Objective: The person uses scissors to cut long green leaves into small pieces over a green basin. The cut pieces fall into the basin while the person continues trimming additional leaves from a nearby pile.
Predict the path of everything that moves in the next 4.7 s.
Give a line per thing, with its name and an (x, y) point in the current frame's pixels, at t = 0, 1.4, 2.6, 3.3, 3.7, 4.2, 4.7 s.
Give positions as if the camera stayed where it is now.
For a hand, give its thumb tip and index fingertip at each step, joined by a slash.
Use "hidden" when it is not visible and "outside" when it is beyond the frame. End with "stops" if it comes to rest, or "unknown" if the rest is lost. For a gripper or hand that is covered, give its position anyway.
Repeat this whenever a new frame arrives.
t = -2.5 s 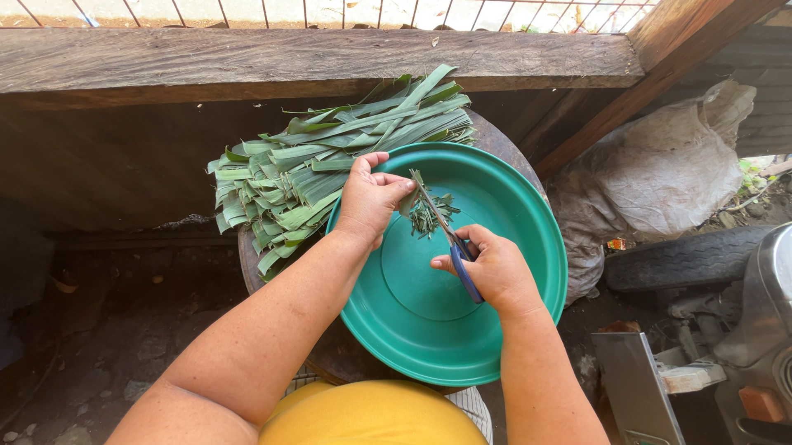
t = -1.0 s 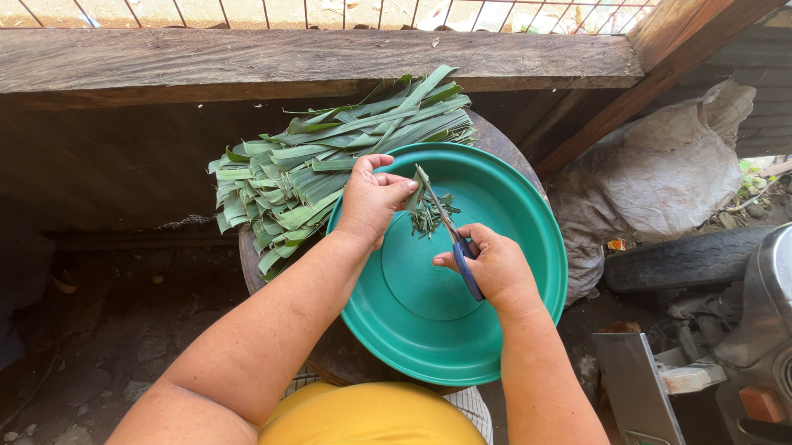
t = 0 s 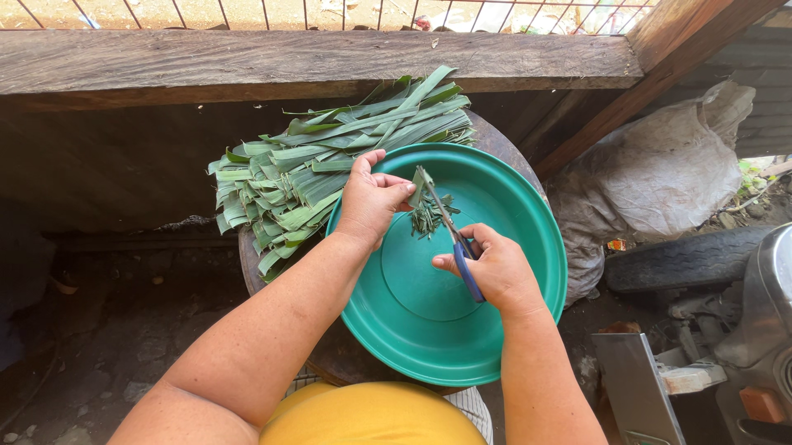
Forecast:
left hand: (411, 185)/(386, 153) (413, 187)/(383, 149) (410, 182)/(383, 151) (408, 184)/(376, 147) stops

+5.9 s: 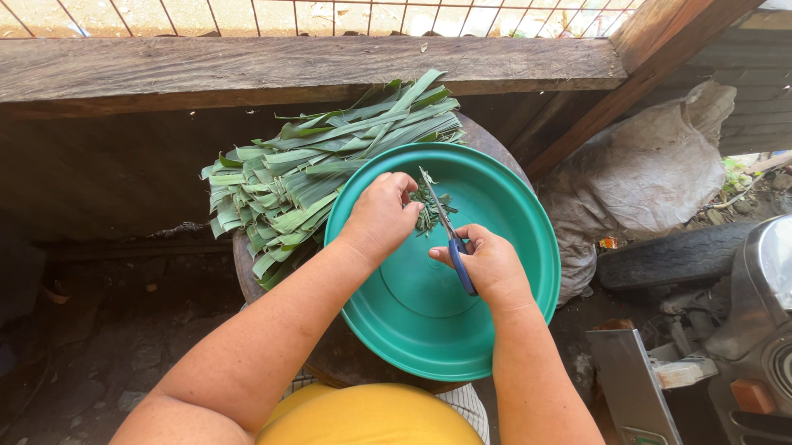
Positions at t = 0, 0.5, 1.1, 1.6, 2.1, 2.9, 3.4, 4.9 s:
blue-handled scissors: (450, 235) (452, 234) (454, 231) (466, 224) (452, 232) (454, 234) (451, 232) (446, 236)
long dark green leaf strip: hidden hidden (423, 58) (382, 237) (376, 254) (375, 257) stops
left hand: (419, 205)/(413, 192) (423, 147)/(417, 141) (417, 51)/(412, 57) (436, 161)/(439, 154) (417, 184)/(419, 190) stops
right hand: (429, 256)/(451, 246) (429, 253)/(454, 251) (432, 249)/(457, 246) (444, 232)/(456, 233) (430, 248)/(447, 237) (431, 251)/(451, 239) (428, 252)/(452, 240) (424, 258)/(449, 243)

